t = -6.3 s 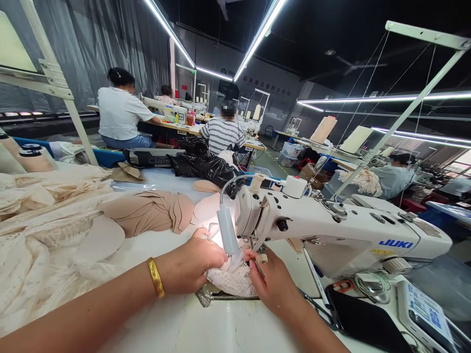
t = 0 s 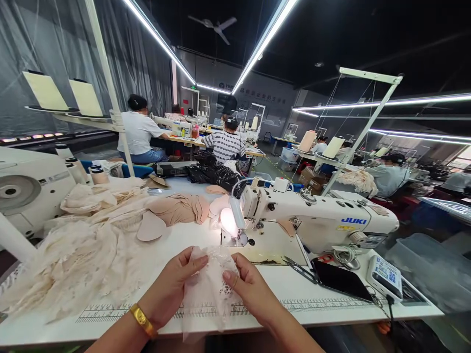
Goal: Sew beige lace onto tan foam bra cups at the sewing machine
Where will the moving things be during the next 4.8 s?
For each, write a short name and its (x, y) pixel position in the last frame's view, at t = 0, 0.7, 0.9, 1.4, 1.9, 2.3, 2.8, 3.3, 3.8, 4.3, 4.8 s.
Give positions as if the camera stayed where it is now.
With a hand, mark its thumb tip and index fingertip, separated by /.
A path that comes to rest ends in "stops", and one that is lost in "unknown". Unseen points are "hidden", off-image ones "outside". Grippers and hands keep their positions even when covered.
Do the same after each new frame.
beige lace piece: (208, 286) (220, 292) (219, 286) (215, 279) (210, 277) (210, 290) (235, 312) (209, 225) (218, 229) (217, 229) (214, 227)
pale foam bra cup: (151, 227) (151, 227) (151, 227) (150, 231) (218, 248) (222, 274) (225, 301) (218, 240) (232, 246) (236, 249) (236, 246)
left hand: (214, 264)/(210, 261) (213, 254)/(209, 266) (216, 263)/(202, 267) (160, 233)/(162, 239) (201, 239)/(212, 244) (202, 264)/(221, 254) (217, 308)/(211, 290) (205, 242)/(200, 255) (222, 248)/(224, 256) (227, 245)/(230, 255) (233, 245)/(232, 257)
right hand: (224, 269)/(221, 266) (223, 269)/(224, 281) (241, 254)/(244, 268) (233, 248)/(236, 256) (249, 234)/(234, 247) (230, 251)/(233, 256) (236, 281)/(231, 284) (241, 243)/(229, 248) (245, 249)/(235, 251) (250, 252)/(242, 256) (249, 251)/(240, 249)

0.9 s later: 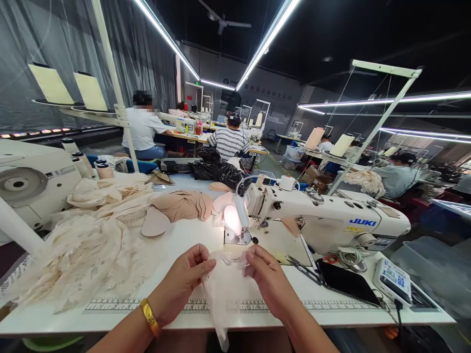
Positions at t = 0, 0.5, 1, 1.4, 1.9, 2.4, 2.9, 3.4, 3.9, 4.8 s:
beige lace piece: (223, 284) (218, 277) (213, 275) (214, 288) (240, 312) (213, 223) (221, 227) (220, 226) (217, 224) (218, 221)
pale foam bra cup: (155, 222) (154, 227) (222, 246) (225, 271) (228, 299) (221, 237) (235, 244) (239, 247) (239, 243) (236, 237)
left hand: (220, 261)/(206, 265) (164, 229)/(165, 235) (205, 236)/(216, 241) (205, 262)/(225, 252) (221, 307)/(215, 288) (209, 239)/(204, 252) (225, 245)/(227, 253) (230, 243)/(233, 253) (236, 243)/(236, 255) (238, 236)/(239, 240)
right hand: (246, 253)/(248, 267) (237, 246)/(239, 254) (253, 233)/(238, 245) (234, 250)/(237, 254) (241, 281)/(235, 283) (245, 241)/(233, 246) (248, 248)/(238, 249) (254, 250)/(245, 254) (252, 250)/(243, 247) (253, 245)/(243, 241)

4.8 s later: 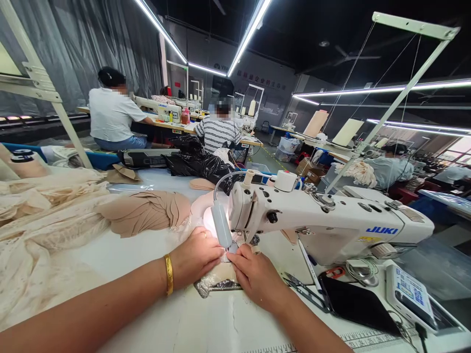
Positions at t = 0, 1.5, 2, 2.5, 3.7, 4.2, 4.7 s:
beige lace piece: (193, 233) (170, 349) (186, 338) (183, 351) outside (223, 315) (226, 304)
pale foam bra cup: (219, 250) outside (208, 346) outside outside (228, 286) (227, 283)
left hand: (220, 254)/(222, 257) (171, 334)/(186, 294) (174, 318)/(179, 293) (185, 319)/(195, 312) outside (195, 302)/(205, 313) (203, 291)/(206, 302)
right hand: (239, 264)/(227, 259) outside/(223, 325) outside/(231, 312) outside/(227, 330) outside/(237, 290) (239, 267)/(226, 273) (241, 257)/(228, 256)

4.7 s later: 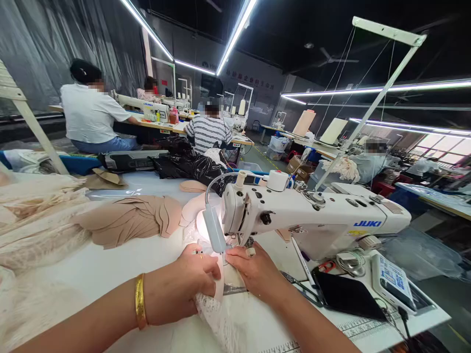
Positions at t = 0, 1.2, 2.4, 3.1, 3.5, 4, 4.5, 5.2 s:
beige lace piece: (222, 312) (215, 300) (225, 274) (217, 264) (222, 271) stops
pale foam bra cup: (223, 289) (218, 287) (226, 269) (224, 269) (224, 276) (222, 271) stops
left hand: (198, 300)/(201, 312) (190, 275)/(197, 285) (211, 262)/(210, 276) (205, 307)/(211, 290) (203, 281)/(208, 285) (202, 265)/(205, 278) (202, 269)/(209, 278) (205, 267)/(213, 278)
right hand: (236, 261)/(223, 260) (233, 284)/(220, 291) (244, 257)/(233, 253) (242, 268)/(232, 276) (242, 264)/(227, 261) (241, 265)/(224, 254) (243, 265)/(225, 252) (246, 255)/(236, 251)

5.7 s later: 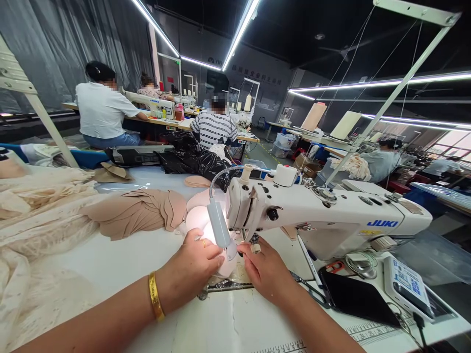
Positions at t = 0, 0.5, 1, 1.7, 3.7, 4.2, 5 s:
beige lace piece: (224, 261) (218, 254) (209, 231) (197, 230) hidden hidden hidden
pale foam bra cup: (227, 264) (223, 257) (215, 241) (212, 237) hidden hidden hidden
tan foam bra cup: hidden hidden hidden hidden (200, 210) (200, 210) (198, 201)
left hand: (207, 263)/(220, 269) (207, 274)/(216, 281) (213, 250)/(215, 259) (212, 256)/(209, 272) unknown
right hand: (249, 256)/(237, 253) (244, 270)/(230, 273) (241, 263)/(229, 259) (239, 261)/(228, 258) unknown

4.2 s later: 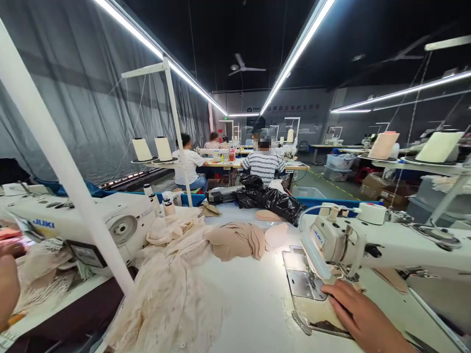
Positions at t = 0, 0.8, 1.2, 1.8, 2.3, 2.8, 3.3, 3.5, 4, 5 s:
tan foam bra cup: (277, 235) (276, 228) (286, 280) (295, 350) (265, 340) stops
tan foam bra cup: hidden hidden (285, 276) (313, 347) (306, 340) stops
stack of tan foam bra cups: (239, 240) (239, 240) (239, 240) (239, 240) (247, 238) (244, 246) (244, 251) (247, 253) (249, 252) (254, 249)
right hand: (332, 299)/(321, 292) (339, 296)/(332, 300) (331, 327)/(315, 307) outside (320, 298)/(317, 308) (321, 300)/(318, 313) (283, 291)/(278, 264) (257, 278)/(267, 244) (261, 267)/(269, 236) (268, 247)/(269, 232)

